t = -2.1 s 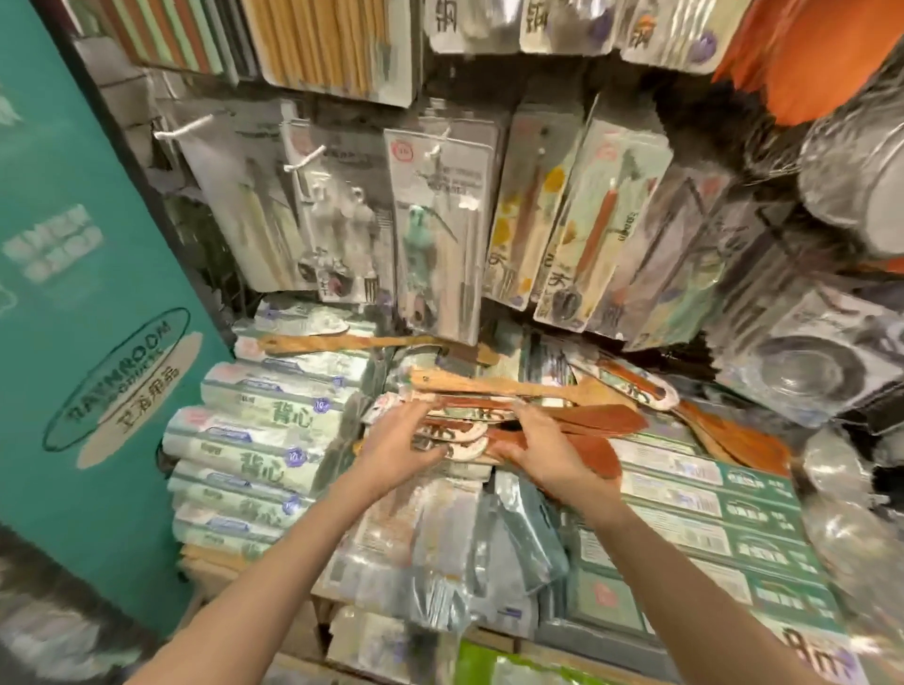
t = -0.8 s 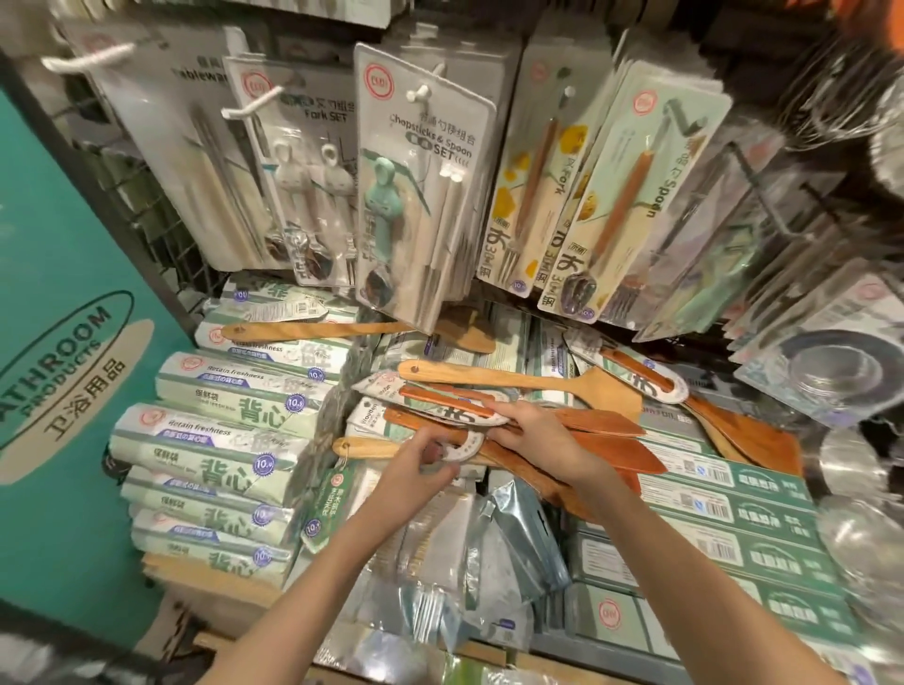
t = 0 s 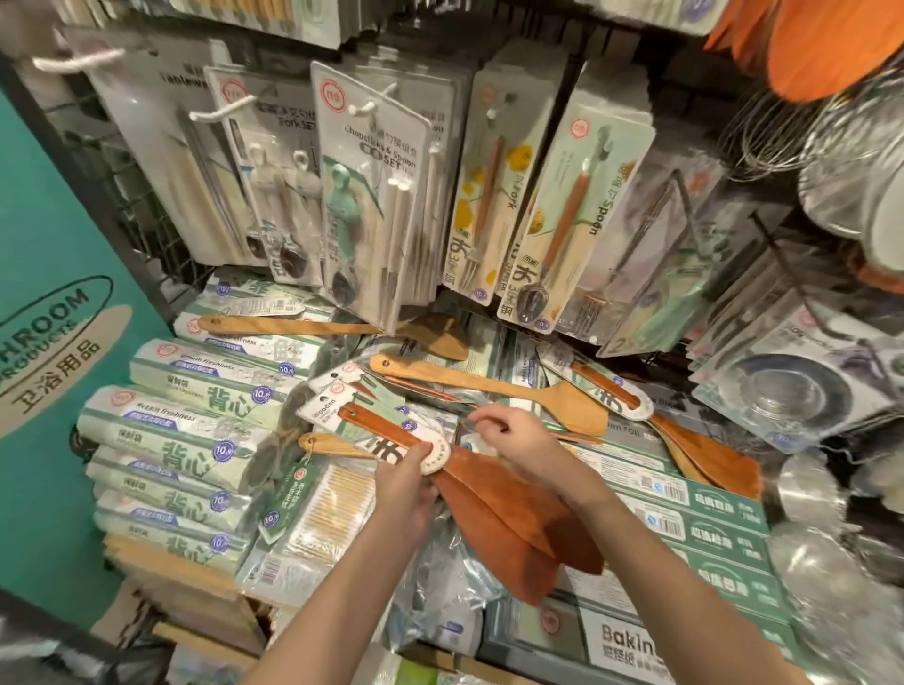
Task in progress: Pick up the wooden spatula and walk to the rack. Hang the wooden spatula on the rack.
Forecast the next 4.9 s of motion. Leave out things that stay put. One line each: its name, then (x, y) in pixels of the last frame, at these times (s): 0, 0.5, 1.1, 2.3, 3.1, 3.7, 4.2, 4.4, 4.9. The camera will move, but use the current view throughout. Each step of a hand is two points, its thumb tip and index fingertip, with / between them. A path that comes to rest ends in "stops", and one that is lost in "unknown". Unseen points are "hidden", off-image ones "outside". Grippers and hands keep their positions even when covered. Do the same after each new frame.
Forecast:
reddish wooden spatula with card label: (487, 418) (495, 421) (566, 437) hidden hidden hidden hidden hidden hidden
reddish wooden spatula with card label: (449, 460) (433, 473) (460, 516) outside outside outside outside outside outside
reddish wooden spatula with card label: (441, 477) (427, 482) (470, 542) outside outside outside outside outside outside
left hand: (435, 447)/(427, 440) (417, 440)/(430, 437) (500, 479)/(496, 475) outside outside outside outside outside unknown
right hand: (482, 422)/(465, 420) (502, 413)/(471, 388) (551, 454)/(538, 377) unknown

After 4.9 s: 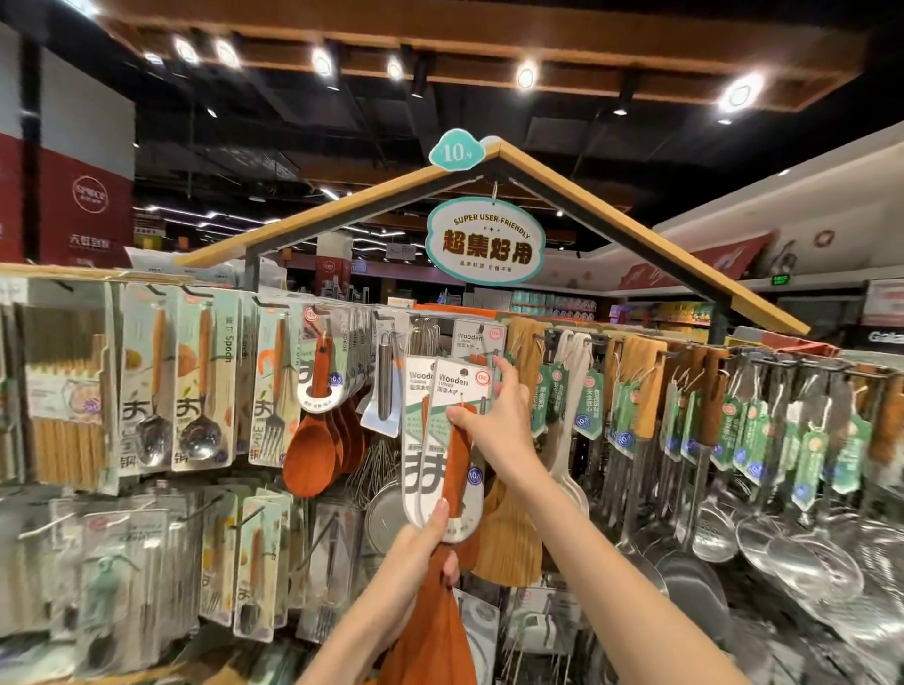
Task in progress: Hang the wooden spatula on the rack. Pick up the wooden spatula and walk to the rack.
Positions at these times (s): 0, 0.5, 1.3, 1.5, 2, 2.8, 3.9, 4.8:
reddish wooden spatula with card label: (448, 537) (456, 492) (466, 483) (456, 475) (470, 455) hidden hidden hidden
reddish wooden spatula with card label: (425, 537) (424, 501) (416, 510) (395, 502) (387, 509) (467, 480) (464, 464) (464, 455)
left hand: (453, 499)/(470, 523) (437, 473)/(458, 477) (432, 485)/(448, 484) (411, 475)/(425, 471) (407, 479)/(419, 479) (482, 448)/(494, 472) (467, 460)/(456, 441) (337, 609)/(319, 545)
right hand: (452, 408)/(491, 352) (468, 358)/(486, 324) (470, 358)/(484, 331) (469, 355)/(485, 329) (471, 369)/(483, 332) (483, 360)/(492, 324) (477, 379)/(482, 337) (376, 570)/(398, 515)

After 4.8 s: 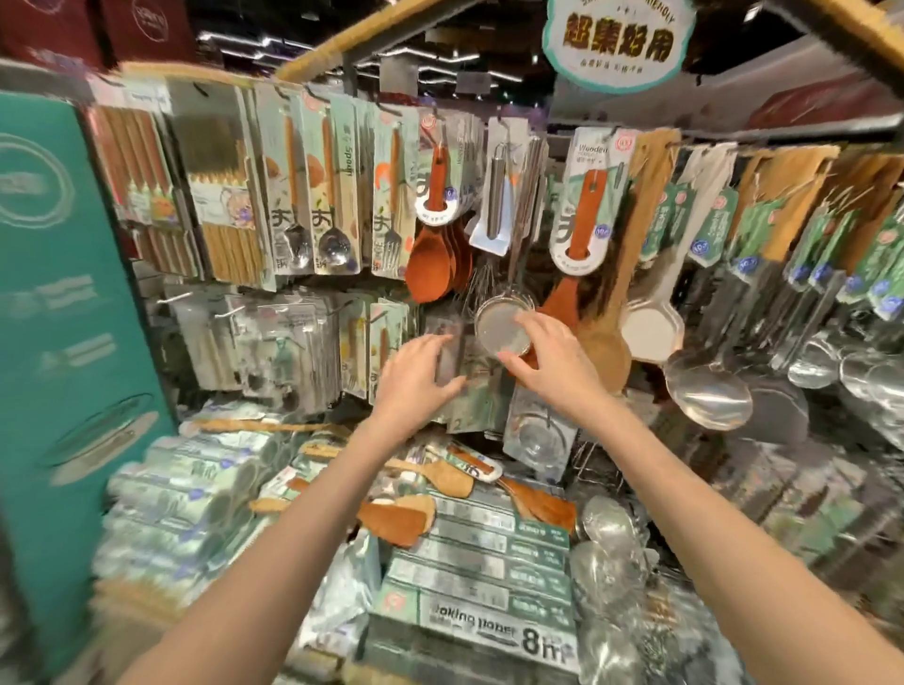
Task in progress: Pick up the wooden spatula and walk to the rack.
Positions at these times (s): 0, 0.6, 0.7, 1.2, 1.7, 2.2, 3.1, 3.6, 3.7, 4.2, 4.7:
reddish wooden spatula with card label: (356, 507) (356, 507) (356, 507) (356, 507) (355, 510) (315, 471) (272, 470) (261, 471) (262, 473) (318, 437) (500, 417)
light bamboo spatula: (395, 463) (395, 463) (395, 463) (395, 463) (395, 463) (395, 463) (385, 467) (330, 424) (326, 414) (345, 388) (534, 368)
left hand: (468, 373)/(449, 329) (303, 408)/(302, 367) (294, 412)/(294, 373) (269, 482)/(273, 454) (298, 511)/(306, 482) (312, 459)/(318, 445) (279, 463)/(279, 444) (269, 466)/(275, 448) (269, 467)/(282, 454) (345, 433)/(351, 412) (536, 419)/(540, 431)
right hand: (499, 349)/(515, 313) (347, 403)/(374, 371) (339, 411)/(364, 379) (313, 489)/(335, 461) (339, 508)/(340, 487) (317, 477)/(310, 451) (357, 463)/(347, 447) (316, 426)/(310, 409) (311, 415)/(306, 395) (321, 363)/(335, 338) (515, 330)/(555, 271)

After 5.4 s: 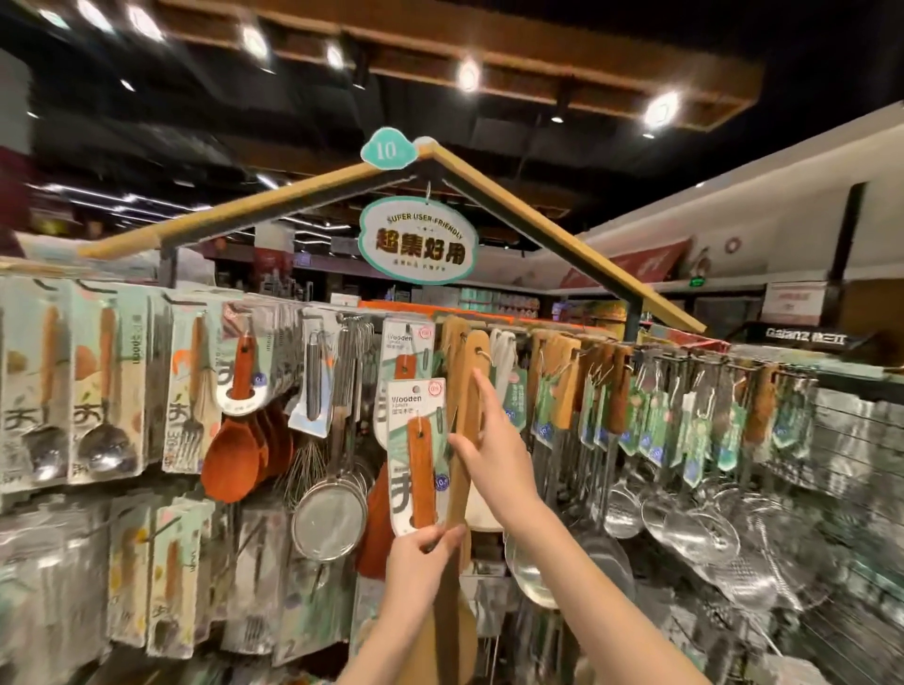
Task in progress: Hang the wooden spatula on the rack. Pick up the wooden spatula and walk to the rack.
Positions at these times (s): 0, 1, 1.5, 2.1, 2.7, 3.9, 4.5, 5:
reddish wooden spatula with card label: (425, 544) (399, 514) (394, 510) (419, 504) (399, 482) (401, 460) (393, 477) (393, 477)
light bamboo spatula: (458, 501) (475, 480) (461, 462) (451, 462) stops
left hand: (463, 522)/(455, 542) (437, 488)/(444, 479) (425, 490)/(435, 476) (444, 501)/(462, 482) (412, 477)/(398, 447) (420, 481)/(391, 419) (359, 609)/(348, 560) outside
right hand: (447, 431)/(475, 362) (457, 408)/(472, 346) (454, 405)/(466, 346) (411, 412)/(429, 348) (395, 397)/(419, 342) (407, 399)/(418, 349) (391, 576)/(403, 533) outside

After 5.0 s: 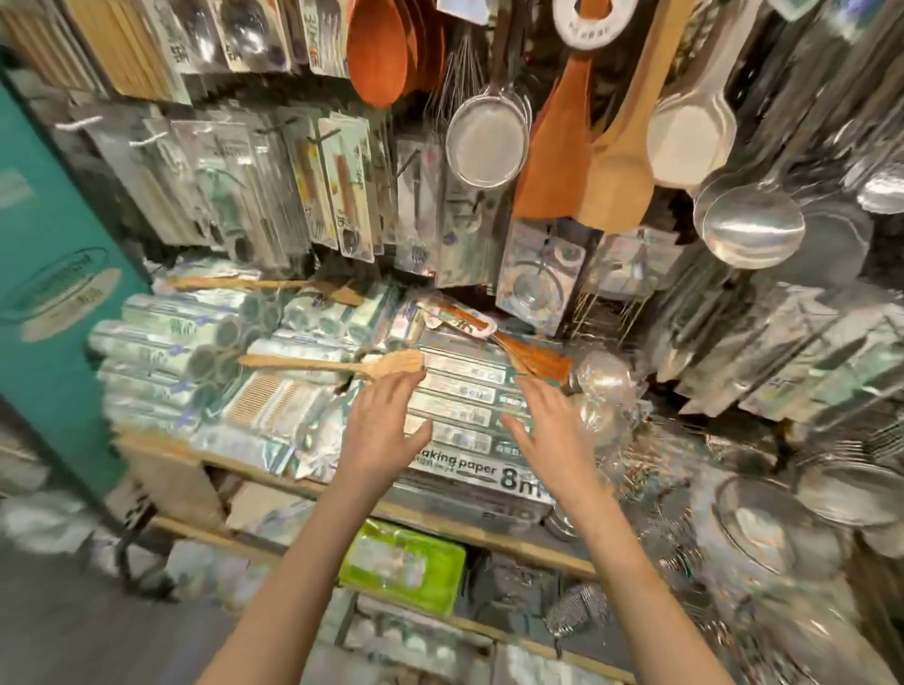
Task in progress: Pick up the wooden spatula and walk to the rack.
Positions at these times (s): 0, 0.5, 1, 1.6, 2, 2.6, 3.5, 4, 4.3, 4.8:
light bamboo spatula: (335, 366) (335, 366) (335, 366) (335, 366) (335, 366) (333, 361) (202, 320) (202, 324) (201, 325) (217, 315)
left hand: (431, 418)/(423, 370) (322, 446)/(311, 397) (213, 422)/(219, 378) (216, 387)/(220, 352) (257, 379)/(262, 349) (302, 374)/(304, 336) (218, 316)/(228, 311) (218, 325)/(226, 312) (219, 324)/(228, 313) (241, 318)/(243, 303)
right hand: (501, 410)/(516, 372) (415, 438)/(430, 400) (308, 424)/(334, 392) (289, 394)/(308, 365) (316, 374)/(323, 352) (345, 368)/(334, 357) (249, 295)/(244, 284) (222, 293)/(233, 279) (229, 292)/(229, 284) (254, 283)/(236, 272)

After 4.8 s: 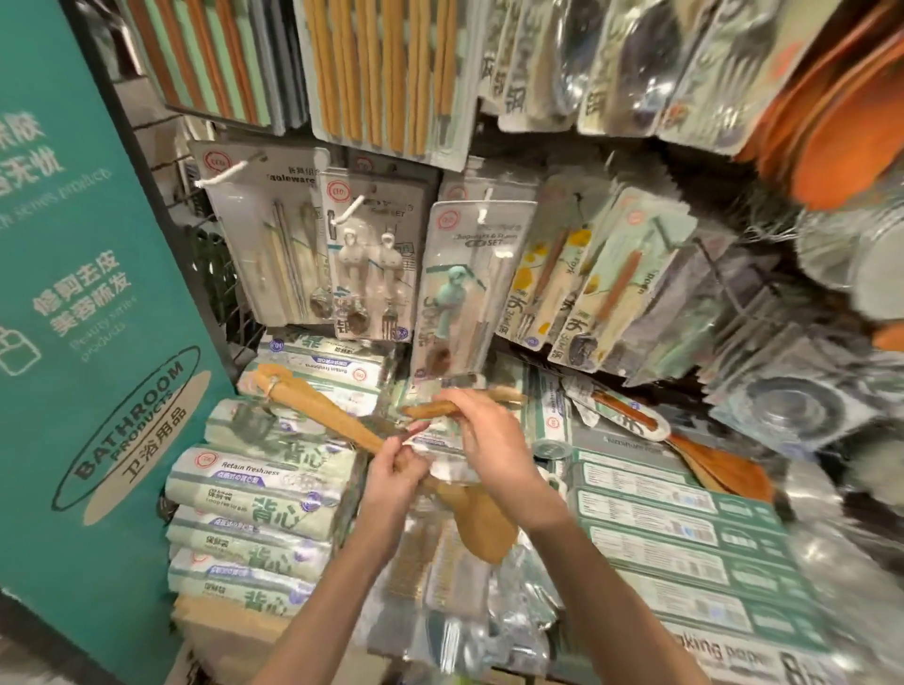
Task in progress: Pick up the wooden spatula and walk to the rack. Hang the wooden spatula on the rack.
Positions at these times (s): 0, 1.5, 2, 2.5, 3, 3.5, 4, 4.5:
light bamboo spatula: (395, 456) outside outside outside outside outside outside outside
bamboo spatula with green tag: (463, 405) outside outside outside outside outside stops
left hand: (428, 458)/(430, 436) outside outside outside outside outside outside outside

